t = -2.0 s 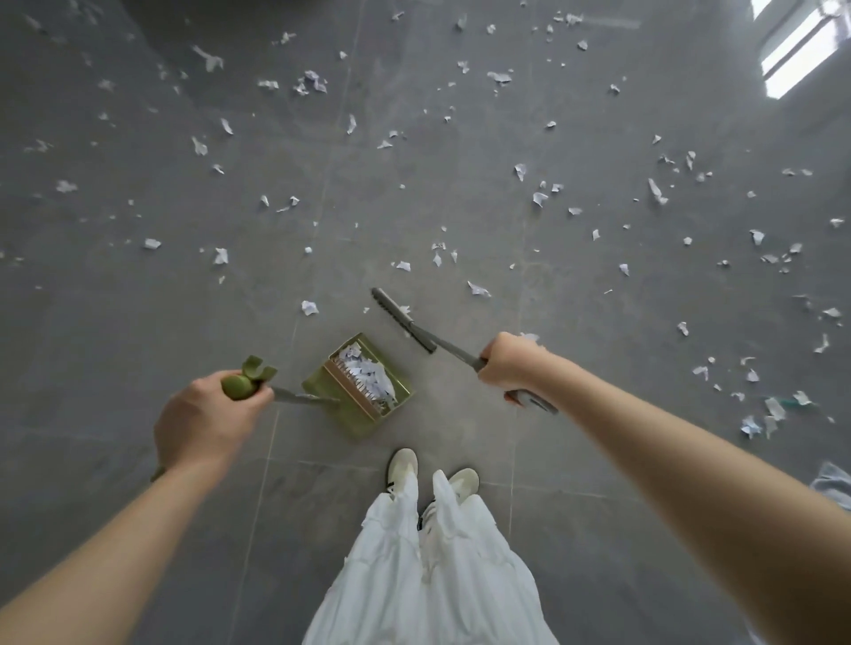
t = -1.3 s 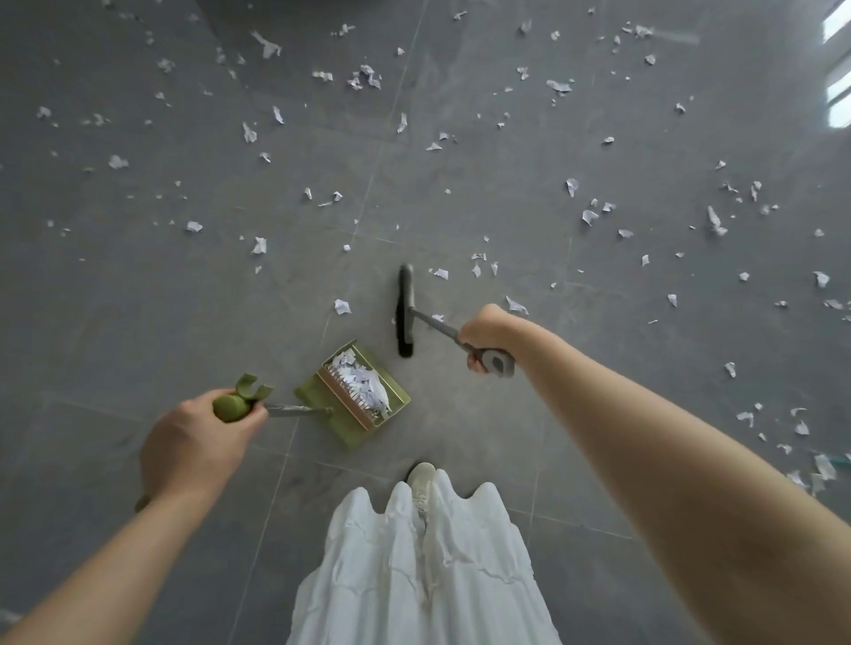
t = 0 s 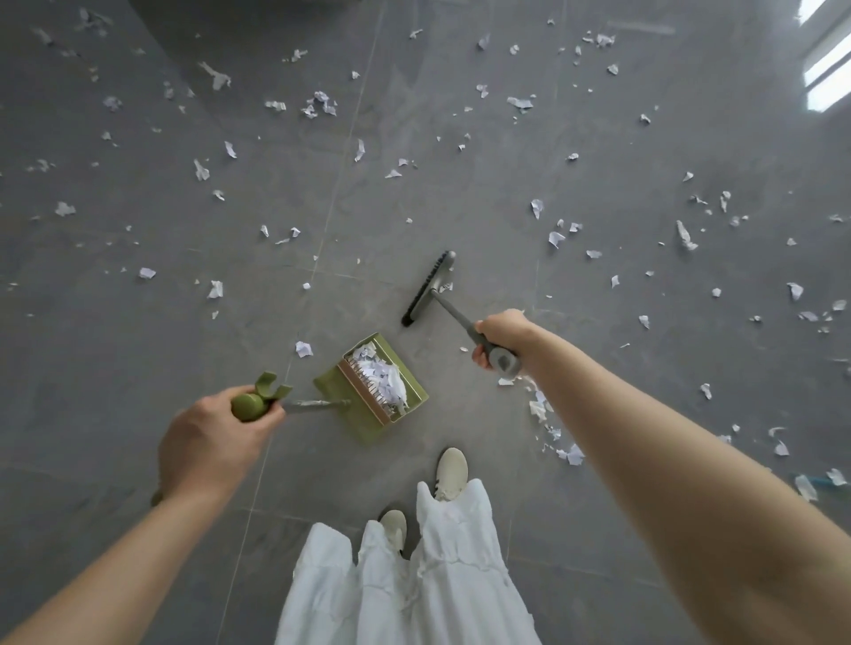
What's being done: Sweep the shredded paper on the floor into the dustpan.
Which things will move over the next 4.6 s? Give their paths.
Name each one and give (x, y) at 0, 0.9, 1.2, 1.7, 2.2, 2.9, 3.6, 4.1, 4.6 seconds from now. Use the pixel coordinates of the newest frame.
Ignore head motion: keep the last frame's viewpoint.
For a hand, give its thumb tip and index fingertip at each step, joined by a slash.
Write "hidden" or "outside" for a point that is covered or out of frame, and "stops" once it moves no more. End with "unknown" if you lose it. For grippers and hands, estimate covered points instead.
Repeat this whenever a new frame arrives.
green long-handled dustpan: (366, 391) (440, 387) (460, 392) (507, 424) (599, 506) (685, 574) (723, 581) (725, 576) (735, 583)
grey broom: (449, 309) (590, 401) (581, 400) (640, 468) (760, 583) outside outside outside outside
left hand: (278, 405)/(260, 401) (386, 353)/(372, 344) (408, 357)/(392, 351) (462, 386)/(444, 376) (551, 465)/(529, 448) (647, 527)/(626, 505) (707, 530)/(679, 517) (707, 524)/(676, 514) (727, 532)/(697, 521)
right hand: (485, 335)/(482, 334) (631, 438)/(633, 438) (625, 458)/(623, 463) (674, 533)/(680, 539) outside outside outside outside outside

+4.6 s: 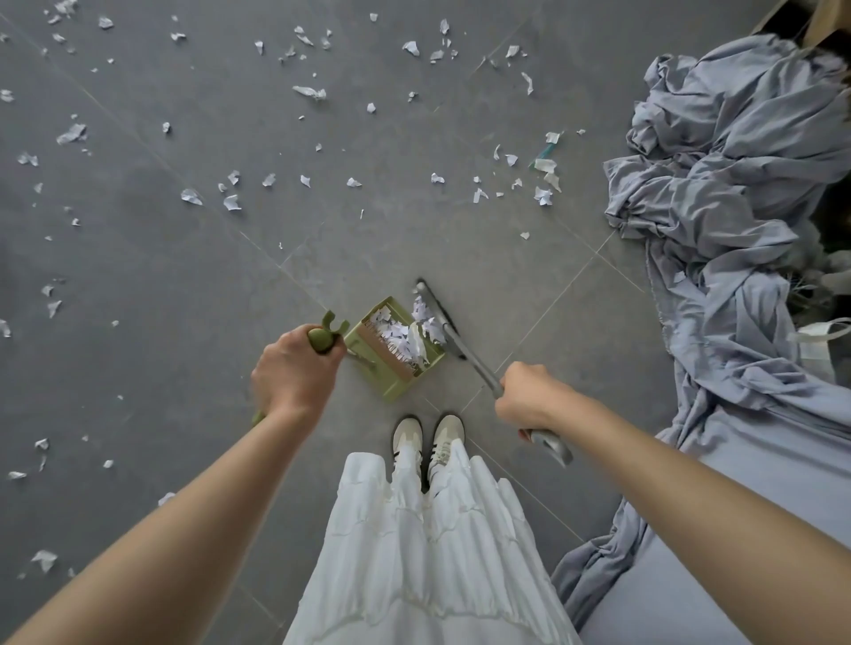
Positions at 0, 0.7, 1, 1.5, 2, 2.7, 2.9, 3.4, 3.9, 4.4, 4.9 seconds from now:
green long-handled dustpan: (386, 351) (369, 359) (367, 357) (357, 349) (336, 305) (269, 252) (289, 224) (407, 137) (490, 63) (520, 36) (527, 27)
grey broom: (464, 348) (473, 329) (447, 335) (425, 355) (443, 295) (395, 325) (412, 305) (536, 146) (595, 98) (616, 90) (672, 23)
left hand: (339, 334)/(326, 347) (312, 347)/(299, 359) (310, 346)/(298, 358) (294, 331)/(286, 344) (259, 293)/(251, 318) (184, 249)/(181, 273) (207, 219)/(202, 242) (320, 131)/(308, 156) (411, 49)/(401, 75) (443, 21)/(438, 49) outside/(446, 29)
right hand: (519, 400)/(512, 416) (531, 375)/(525, 388) (501, 403)/(501, 406) (506, 404)/(503, 418) (508, 347)/(500, 364) (478, 346)/(474, 355) (498, 316)/(482, 326) (611, 150)/(603, 165) (683, 91)/(674, 116) (695, 101)/(690, 120) (722, 64)/(717, 75)

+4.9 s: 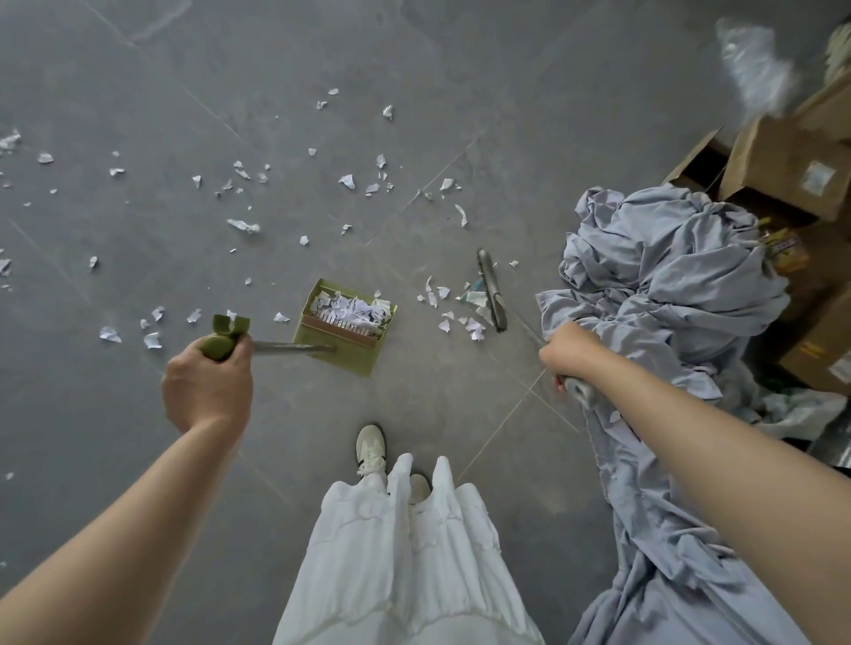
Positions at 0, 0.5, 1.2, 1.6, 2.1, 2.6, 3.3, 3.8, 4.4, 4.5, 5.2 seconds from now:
green long-handled dustpan: (340, 331) (321, 266) (297, 179) (327, 149) (345, 111) (295, 88) (305, 114) (315, 168) (310, 268) (308, 280) (307, 302)
grey broom: (507, 306) (481, 296) (427, 193) (515, 158) (466, 116) (397, 74) (441, 53) (417, 81) (375, 175) (369, 185) (344, 153)
left hand: (240, 332)/(237, 354) (229, 260)/(225, 284) (215, 171)/(209, 199) (243, 143)/(244, 172) (263, 121)/(265, 147) (221, 92)/(222, 119) (238, 145)/(244, 170) (259, 210)/(265, 237) (256, 323)/(246, 346) (257, 337)/(244, 358) (266, 363)/(251, 377)
right hand: (555, 357)/(552, 366) (503, 308)/(499, 308) (462, 209)/(459, 206) (533, 171)/(528, 170) (492, 131)/(486, 128) (443, 77)/(437, 73) (474, 55)/(474, 65) (456, 76)/(459, 86) (418, 168)/(419, 177) (411, 178)/(408, 183) (388, 150)/(390, 161)

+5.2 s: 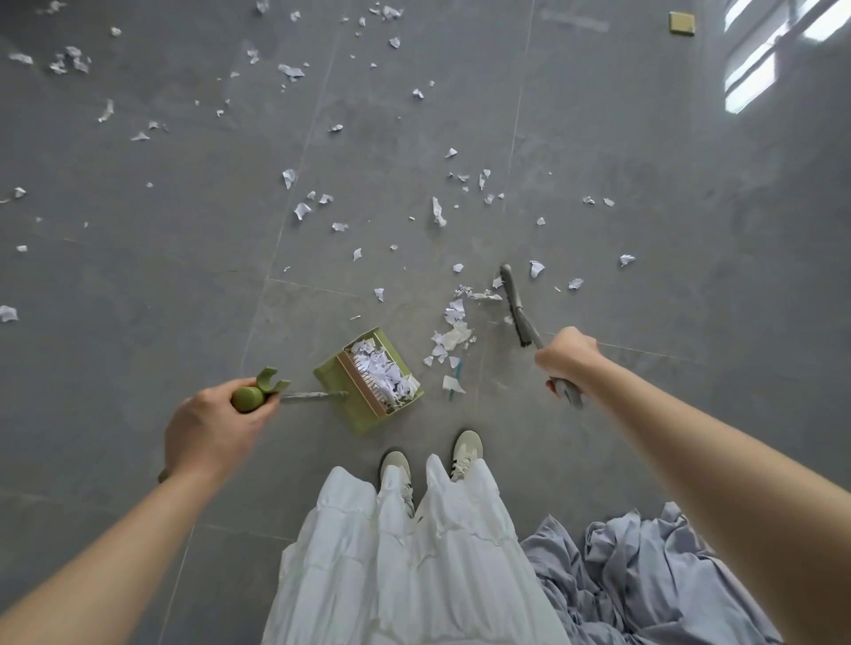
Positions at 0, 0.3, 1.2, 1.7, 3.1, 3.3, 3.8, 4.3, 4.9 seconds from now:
green long-handled dustpan: (363, 382) (373, 379) (373, 397) (375, 403) (372, 388) (369, 389) (350, 393) (358, 387) (360, 389)
grey broom: (527, 323) (524, 313) (481, 379) (513, 413) (439, 382) (450, 362) (420, 372) (395, 391) (432, 374)
left hand: (278, 394)/(260, 387) (292, 388)/(275, 381) (318, 382)/(307, 384) (312, 384)/(303, 381) (307, 372)/(292, 384) (301, 379)/(286, 390) (282, 389)/(269, 399) (295, 396)/(283, 416) (290, 414)/(278, 439)
right hand: (560, 362)/(549, 374) (558, 352)/(549, 366) (577, 435)/(564, 447) (564, 459)/(552, 478) (495, 428)/(488, 432) (508, 408)/(502, 414) (479, 422)/(475, 425) (466, 444)/(463, 449) (497, 434)/(493, 443)

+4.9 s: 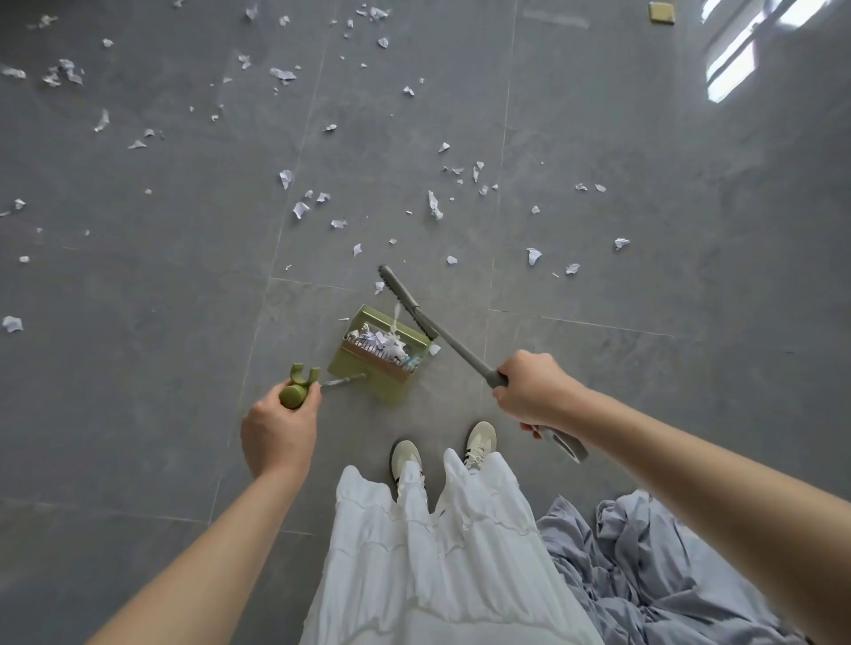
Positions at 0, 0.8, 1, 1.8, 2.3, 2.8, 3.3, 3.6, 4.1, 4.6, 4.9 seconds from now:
green long-handled dustpan: (378, 358) (298, 334) (273, 325) (59, 329) outside outside outside outside outside outside outside
grey broom: (447, 338) (470, 354) (450, 340) (224, 298) (117, 260) (199, 198) (106, 151) (44, 158) (71, 149) (6, 192) outside
left hand: (312, 383)/(302, 407) (203, 371)/(197, 405) (180, 364)/(178, 398) outside outside outside outside outside outside outside outside
right hand: (512, 389)/(508, 399) (505, 369)/(493, 371) (483, 345)/(472, 352) (255, 305)/(241, 301) (169, 264)/(155, 255) (214, 202)/(205, 199) (122, 179)/(118, 178) (84, 161)/(61, 151) (88, 156)/(66, 151) outside outside

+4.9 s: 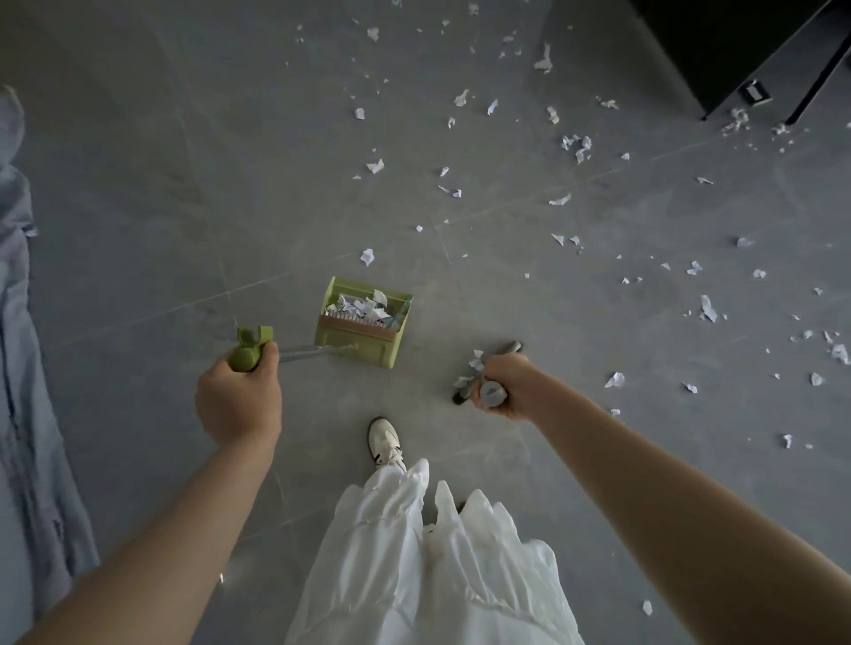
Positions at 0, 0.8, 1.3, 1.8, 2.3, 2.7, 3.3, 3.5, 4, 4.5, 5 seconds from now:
green long-handled dustpan: (360, 324) (226, 235) (224, 137) (267, 93) (316, 70) (329, 45) (278, 8) (256, 8) (227, 6) outside outside
grey broom: (488, 383) (337, 231) (321, 190) (391, 94) (423, 110) (440, 76) (327, 94) (299, 100) (334, 42) (405, 7) (470, 61)
left hand: (266, 341)/(256, 368) (128, 247)/(132, 277) (121, 149)/(123, 186) (178, 99)/(182, 134) (228, 64)/(223, 97) (241, 37)/(243, 67) outside/(184, 34) outside/(165, 32) outside/(144, 18) outside outside
right hand: (486, 379)/(480, 363) (371, 256)/(365, 252) (370, 203)/(373, 201) (430, 100)/(433, 92) (480, 91)/(488, 103) (485, 77)/(489, 79) (372, 101)/(382, 100) (336, 110)/(337, 104) (379, 52)/(379, 39) (443, 27)/(440, 26) (491, 64)/(482, 58)

